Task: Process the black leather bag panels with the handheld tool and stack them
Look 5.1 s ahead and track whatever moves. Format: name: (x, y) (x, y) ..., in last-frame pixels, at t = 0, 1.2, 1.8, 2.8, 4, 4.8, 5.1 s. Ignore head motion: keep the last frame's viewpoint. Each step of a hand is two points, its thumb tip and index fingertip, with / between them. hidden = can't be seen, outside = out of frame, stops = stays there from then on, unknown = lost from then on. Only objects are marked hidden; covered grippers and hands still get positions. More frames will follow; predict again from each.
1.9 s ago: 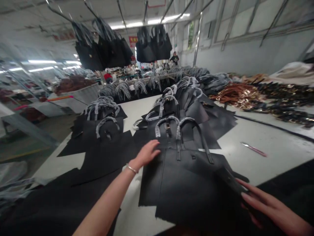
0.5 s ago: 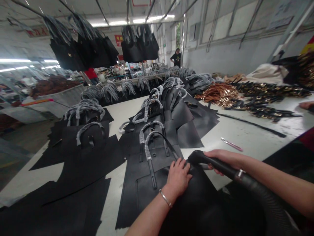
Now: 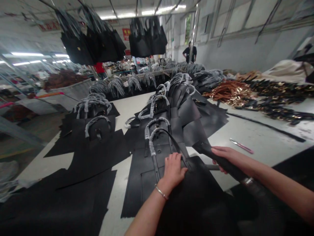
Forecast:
black handheld nozzle tool with hose: (223, 163) (210, 168) (207, 161) (212, 174) (201, 186) (199, 180) (203, 188)
black leather bag panel with handle: (183, 203) (187, 181) (177, 190) (186, 203) (189, 221) (184, 216) (184, 219)
left hand: (186, 168)/(183, 158) (177, 156)/(173, 154) (169, 149)/(167, 144) (175, 171)/(180, 172) (181, 185)/(175, 177) (167, 166)/(168, 163) (169, 178)/(170, 174)
right hand: (207, 150)/(206, 153) (212, 166)/(208, 157) (203, 155)/(200, 146) (206, 164)/(203, 154) (193, 177)/(191, 167) (189, 170)/(187, 162) (191, 177)/(188, 173)

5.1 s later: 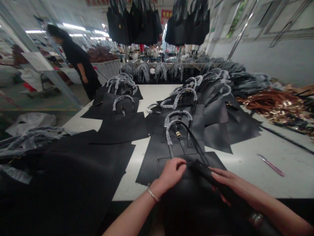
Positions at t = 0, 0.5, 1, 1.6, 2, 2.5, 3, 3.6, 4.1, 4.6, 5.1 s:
black handheld nozzle tool with hose: (221, 186) (208, 174) (181, 170) (174, 166) (226, 170) (266, 199) (277, 205) (235, 200) (243, 203) (220, 190) (202, 179)
black leather bag panel with handle: (194, 203) (191, 208) (185, 203) (188, 200) (194, 202) (182, 192) (230, 207) (204, 213) (195, 210) (193, 208) (189, 209)
left hand: (186, 166)/(187, 163) (189, 190)/(196, 185) (189, 193)/(191, 191) (187, 191)/(190, 189) (170, 167)/(161, 160) (146, 136)/(159, 130) (205, 150)/(199, 154) (194, 194)/(196, 181) (189, 180)/(187, 162) (191, 182)/(186, 152) (189, 192)/(189, 189)
right hand: (211, 171)/(206, 168) (197, 161)/(193, 157) (170, 161)/(168, 164) (168, 157)/(167, 153) (221, 161)/(219, 153) (270, 193)/(258, 181) (285, 201)/(270, 187) (223, 181)/(215, 176) (232, 180)/(223, 181) (211, 175)/(204, 171) (191, 167)/(186, 164)

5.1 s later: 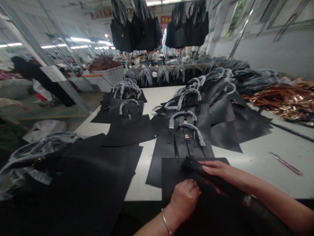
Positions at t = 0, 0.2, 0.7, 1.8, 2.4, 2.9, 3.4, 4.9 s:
black handheld nozzle tool with hose: (212, 178) (206, 180) (179, 163) hidden hidden (224, 166) (219, 156) (201, 160)
black leather bag panel with handle: (201, 206) (203, 207) (203, 207) (184, 174) (129, 129) (123, 125) stops
black leather bag panel with handle: (159, 156) (159, 156) (159, 156) (159, 156) (159, 156) (188, 166) (195, 175) (195, 180)
left hand: (200, 192)/(199, 189) (202, 196)/(201, 194) (200, 196)/(199, 197) (175, 151)/(173, 147) (143, 139)/(144, 130) (178, 159)/(180, 149) (189, 177)/(189, 164) (195, 183)/(193, 169)
right hand: (200, 167)/(194, 163) (195, 172)/(189, 171) (172, 155)/(170, 151) unknown

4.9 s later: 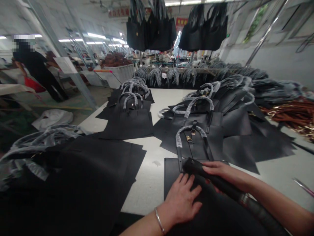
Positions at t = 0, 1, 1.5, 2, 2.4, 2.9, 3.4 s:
black handheld nozzle tool with hose: (213, 178) (183, 166) (182, 159) (271, 195) (254, 177) outside outside
black leather bag panel with handle: (206, 203) (198, 188) (196, 192) (206, 201) (204, 199) (201, 193) (204, 192)
left hand: (204, 205)/(202, 187) (200, 203)/(198, 187) (200, 204)/(198, 186) (208, 202)/(203, 184) (217, 208)/(218, 188) (216, 191)/(213, 175) (214, 189)/(213, 175)
right hand: (201, 166)/(195, 165) (172, 157)/(175, 164) (173, 149)/(174, 149) (255, 175)/(251, 176) (245, 163)/(243, 169) outside/(300, 209) outside/(305, 225)

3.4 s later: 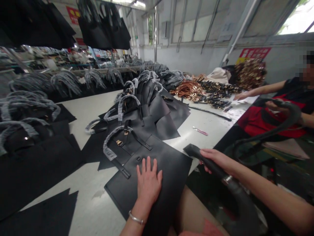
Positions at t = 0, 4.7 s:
black handheld nozzle tool with hose: (206, 161) (184, 184)
black leather bag panel with handle: (150, 184) (180, 186)
left hand: (160, 171)/(156, 160) (142, 172)/(137, 166)
right hand: (200, 151)/(198, 155) (186, 186)/(179, 169)

